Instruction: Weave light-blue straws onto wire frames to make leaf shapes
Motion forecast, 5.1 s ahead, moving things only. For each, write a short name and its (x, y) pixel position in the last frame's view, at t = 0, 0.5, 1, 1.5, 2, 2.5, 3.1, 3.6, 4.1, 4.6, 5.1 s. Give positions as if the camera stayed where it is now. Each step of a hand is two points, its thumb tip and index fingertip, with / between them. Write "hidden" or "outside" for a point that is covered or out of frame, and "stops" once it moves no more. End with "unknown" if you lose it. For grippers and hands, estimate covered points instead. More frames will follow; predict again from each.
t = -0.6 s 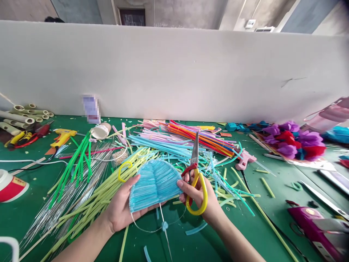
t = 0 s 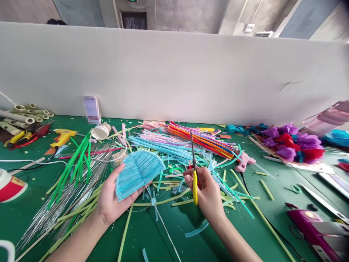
light-blue woven leaf on wire frame: (139, 175) (133, 172) (131, 169) (132, 169) (132, 170) (132, 170) (132, 172) (135, 174) (142, 182) (150, 173) (151, 173)
scissors with red and yellow handles: (195, 172) (179, 176) (178, 177) (177, 174) (177, 175) (176, 174) (175, 174) (182, 166) stops
left hand: (127, 165)/(136, 161) (120, 162)/(131, 156) (122, 166)/(130, 158) (125, 170)/(132, 160) (125, 167)/(132, 159) (125, 167)/(132, 160) (125, 167)/(133, 160) (126, 168)/(133, 165) (135, 173)/(138, 171) (136, 172)/(142, 165) (139, 170)/(146, 165)
right hand: (186, 175)/(192, 178) (183, 183)/(187, 176) (183, 182)/(185, 176) (182, 183)/(185, 175) (187, 182)/(185, 178) (181, 180)/(184, 176) (182, 175)/(184, 176) (187, 175)/(192, 175) (166, 171)/(168, 186) (173, 168)/(173, 182) (170, 168)/(175, 182)

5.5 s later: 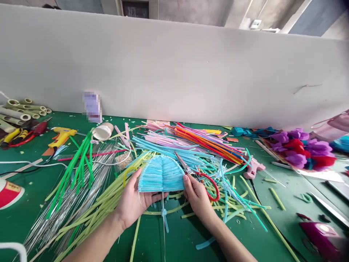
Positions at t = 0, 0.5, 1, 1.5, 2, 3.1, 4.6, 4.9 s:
light-blue woven leaf on wire frame: (161, 176) (165, 173) (166, 176) (169, 175) (169, 176) (168, 177) (159, 163) (162, 165)
scissors with red and yellow handles: (189, 172) (189, 172) (189, 172) (189, 172) (190, 173) (231, 178) (218, 165) (218, 165)
left hand: (145, 169)/(159, 167) (147, 175)/(160, 169) (152, 184)/(157, 174) (144, 180)/(145, 165) (150, 182)/(147, 169) (152, 182)/(152, 174) (137, 173)/(140, 165) (138, 174)/(142, 167)
right hand: (183, 177)/(186, 189) (185, 175)/(187, 188) (188, 176)/(186, 194) (195, 174)/(197, 175) (194, 183)/(192, 173) (198, 165)/(193, 161) (232, 173)/(228, 171) (228, 174)/(224, 170)

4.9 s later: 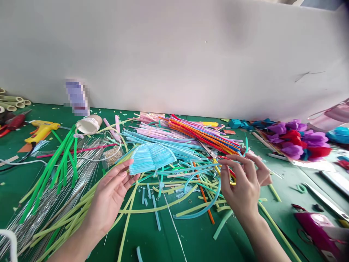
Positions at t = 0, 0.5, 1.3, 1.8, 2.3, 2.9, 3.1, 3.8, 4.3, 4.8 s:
light-blue woven leaf on wire frame: (152, 159) (159, 167) (159, 167) stops
light-blue fuzzy straw: (197, 170) (195, 172) (188, 175) (186, 175) (185, 177) (184, 176) (183, 176) (185, 176) (192, 208) (167, 188)
left hand: (126, 170)/(130, 162) (139, 179)/(143, 168) (147, 189)/(153, 183) (149, 186)/(153, 183) (150, 185)/(152, 189) (150, 186)/(152, 185) (151, 187)/(151, 189) (139, 179)/(142, 181) (135, 173)/(130, 165) (133, 170)/(133, 169)
right hand: (226, 167)/(221, 163) (222, 166)/(218, 165) (208, 170)/(203, 169) (211, 171)/(208, 170) (207, 173)/(203, 171) (208, 173)/(203, 171) (207, 173)/(201, 171) (203, 176)/(201, 172) (235, 221)/(205, 214) (177, 179)/(174, 177)

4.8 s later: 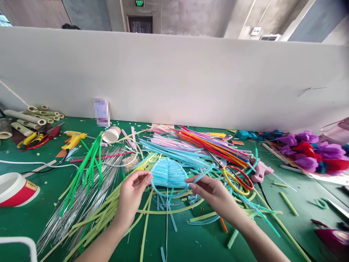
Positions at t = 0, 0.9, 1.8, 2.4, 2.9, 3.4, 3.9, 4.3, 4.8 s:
light-blue fuzzy straw: (182, 192) (188, 170) (188, 168) (188, 174) (194, 183) (180, 171) (177, 164) (168, 174) (164, 162)
left hand: (152, 175)/(151, 175) (157, 181)/(160, 178) (160, 187)/(161, 188) (160, 189)/(161, 191) (162, 191)/(167, 192) (164, 190)/(166, 190) (166, 190)/(166, 191) (165, 190)/(167, 191) (168, 195)/(168, 188)
right hand: (191, 184)/(187, 183) (181, 176)/(178, 178) (180, 178)/(177, 179) (175, 186)/(172, 183) (176, 187)/(172, 190) (173, 189)/(169, 193) (170, 189)/(170, 191) (172, 187)/(169, 187) (168, 187)/(171, 190)

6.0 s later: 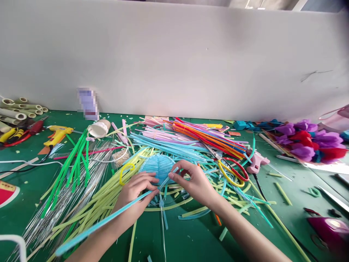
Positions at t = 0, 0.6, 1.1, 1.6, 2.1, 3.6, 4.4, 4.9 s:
light-blue woven leaf on wire frame: (158, 169) (162, 165) (171, 154) (183, 166) (177, 131) (163, 122) (163, 122) (160, 120)
light-blue fuzzy straw: (119, 213) (113, 214) (152, 212) (234, 209) (228, 150) (205, 94) (198, 91) (192, 87)
left hand: (157, 189)/(156, 194) (156, 186)/(154, 196) (153, 185)/(156, 168) (199, 153)/(192, 120) (190, 113)/(180, 113) (166, 105)/(157, 105) (159, 98)/(154, 103) (154, 95)/(151, 100)
right hand: (169, 173)/(171, 175) (177, 163)/(180, 166) (195, 145)/(194, 150) (208, 126)/(205, 133) (223, 94)/(207, 107) (220, 103)/(214, 115) (212, 108)/(205, 106) (203, 119)/(197, 106)

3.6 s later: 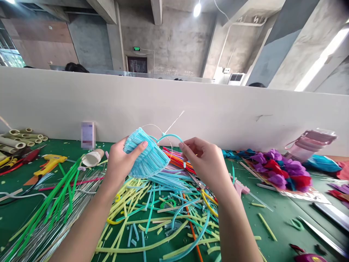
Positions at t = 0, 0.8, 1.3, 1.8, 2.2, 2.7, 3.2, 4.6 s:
light-blue woven leaf on wire frame: (146, 154) (146, 154) (144, 152) (146, 153) (153, 157) (158, 159) (159, 161) (149, 167)
light-blue fuzzy straw: (173, 136) (169, 133) (166, 131) (159, 137) (167, 143) (167, 133) (166, 147) (144, 146)
left hand: (147, 143)/(142, 141) (142, 138)/(140, 139) (139, 136)/(138, 137) (139, 136)/(139, 137) (147, 141)/(146, 141) (155, 147)/(152, 143) (158, 151)/(155, 145) (154, 150)/(153, 148)
right hand: (181, 143)/(181, 150) (178, 146)/(175, 144) (175, 153)/(171, 142) (178, 159)/(172, 160) (183, 140)/(173, 142) (173, 145)/(170, 150) (169, 151)/(172, 153) (158, 156)/(159, 160)

